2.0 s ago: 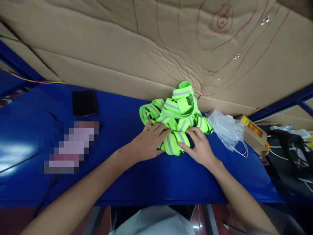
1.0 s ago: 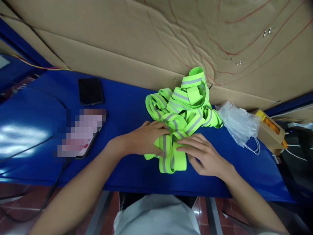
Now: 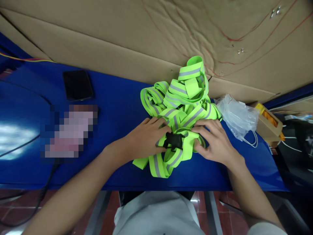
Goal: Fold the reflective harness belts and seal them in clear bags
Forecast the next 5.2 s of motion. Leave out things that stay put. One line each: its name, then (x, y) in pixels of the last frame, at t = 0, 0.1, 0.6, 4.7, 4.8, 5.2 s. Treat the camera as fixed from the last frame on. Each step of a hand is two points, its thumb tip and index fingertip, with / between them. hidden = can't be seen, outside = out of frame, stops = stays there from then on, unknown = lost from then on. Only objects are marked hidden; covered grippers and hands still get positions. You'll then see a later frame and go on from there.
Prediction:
neon green reflective harness belt: (171, 151) (171, 153) (176, 152) hidden (196, 178) (186, 163)
left hand: (165, 148)/(168, 134) (167, 143)/(170, 134) (174, 137)/(179, 132) unknown
right hand: (194, 141)/(191, 136) (189, 148)/(186, 137) (186, 139)/(185, 139) unknown

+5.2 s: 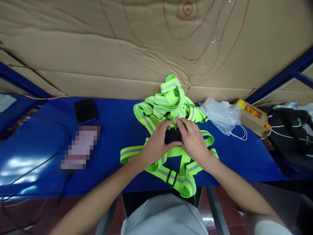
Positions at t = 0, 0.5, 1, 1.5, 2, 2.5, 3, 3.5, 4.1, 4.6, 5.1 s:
neon green reflective harness belt: (174, 160) (172, 161) (169, 152) (176, 128) (173, 128) (173, 133) (180, 124) (177, 125) (179, 127) (186, 121) (179, 124)
left hand: (183, 143)/(175, 123) (177, 146)/(178, 128) (175, 138)/(174, 102) (182, 96)/(181, 99) (181, 108)/(182, 102) (186, 121)/(189, 111) (189, 131)/(193, 120) (186, 121)/(189, 113) (191, 131)/(196, 133) (190, 141)/(198, 142) (185, 133)/(196, 134)
right hand: (183, 134)/(175, 118) (180, 135)/(174, 119) (177, 143)/(175, 104) (183, 86)/(179, 93) (176, 95)/(164, 99) (178, 115)/(175, 97) (183, 99)/(182, 91) (173, 106)/(173, 97) (182, 101)/(179, 113) (193, 99)/(187, 107) (179, 97)/(179, 103)

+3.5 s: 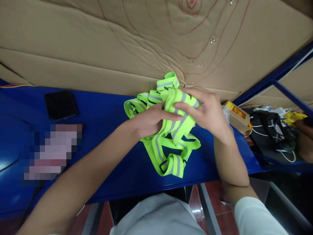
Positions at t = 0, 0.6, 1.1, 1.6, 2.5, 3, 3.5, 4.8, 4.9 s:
neon green reflective harness belt: (177, 125) (180, 127) (187, 121) (180, 124) (171, 117) (186, 103) (208, 83) (196, 102) (197, 100)
left hand: (187, 121)/(189, 113) (192, 131)/(196, 133) (191, 141)/(197, 142) (187, 134)/(197, 135) (175, 123)/(171, 125) (174, 118)/(180, 117) (196, 127)/(180, 129) (194, 120)/(185, 82) (195, 116)/(186, 81)
right hand: (174, 104)/(174, 95) (186, 100)/(179, 113) (197, 98)/(187, 106) (181, 95)/(178, 101) (166, 118)/(166, 94) (186, 100)/(186, 81) (209, 80)/(216, 69) (203, 91)/(200, 80) (205, 90)/(203, 73)

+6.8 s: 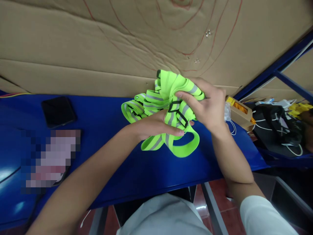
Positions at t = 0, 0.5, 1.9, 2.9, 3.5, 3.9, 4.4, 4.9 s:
neon green reflective harness belt: (179, 106) (182, 104) (178, 110) (193, 83) (190, 75) (176, 83) (169, 93) (169, 93)
left hand: (186, 135)/(192, 123) (195, 133)/(192, 116) (183, 131)/(181, 130) (182, 105)/(170, 81) (210, 137)/(192, 85) (177, 94)/(165, 71) (169, 88)/(171, 88) (188, 104)/(173, 85)
right hand: (178, 94)/(178, 84) (183, 96)/(183, 78) (183, 87)/(175, 97) (190, 76)/(194, 77) (190, 79)/(189, 78) (174, 92)/(175, 93) unknown

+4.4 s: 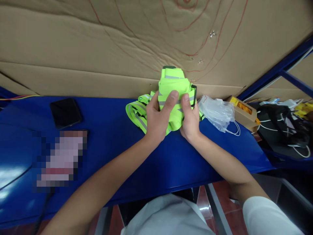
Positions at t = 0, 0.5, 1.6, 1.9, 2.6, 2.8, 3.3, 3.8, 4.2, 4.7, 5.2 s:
neon green reflective harness belt: (175, 95) (175, 94) (176, 145) (176, 146) (172, 142) (171, 145) (172, 144) (168, 140) (169, 139) (168, 137) (168, 132)
clear zip bag: hidden hidden (214, 110) (211, 108) (183, 112) (182, 111) (182, 114) (179, 117) (177, 118) (176, 125) (172, 120)
left hand: (176, 90)/(176, 89) (194, 105)/(179, 87) (185, 149)/(181, 136) (185, 151)/(181, 138) (181, 147)/(178, 136) (180, 148)/(178, 138) (180, 147)/(177, 136) (178, 141)/(174, 132) (179, 142)/(172, 129) (174, 138)/(164, 131) (170, 137)/(157, 122)

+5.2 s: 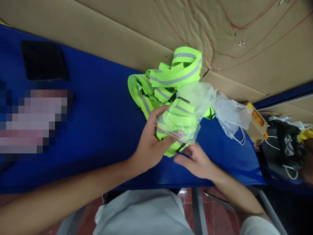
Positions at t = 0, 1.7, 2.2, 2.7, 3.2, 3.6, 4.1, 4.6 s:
neon green reflective harness belt: (178, 124) (182, 119) (170, 139) (165, 143) (162, 146) (160, 146) (163, 146) (164, 150)
clear zip bag: (187, 111) (191, 127) (177, 131) (167, 140) (163, 142) (162, 142) (165, 142) (166, 145)
left hand: (182, 131)/(168, 107) (200, 158)/(195, 157) (188, 137)/(186, 126) (174, 114)/(176, 119) (178, 124)/(176, 122) (176, 124)/(173, 123) (178, 123)/(176, 122) (181, 132)/(179, 125)
right hand: (172, 157)/(170, 141) (197, 126)/(205, 127) (197, 153)/(201, 132) (190, 128)/(188, 121) (184, 131)/(186, 129) (187, 128)/(186, 128) (190, 129)/(189, 130) (187, 130)/(188, 131)

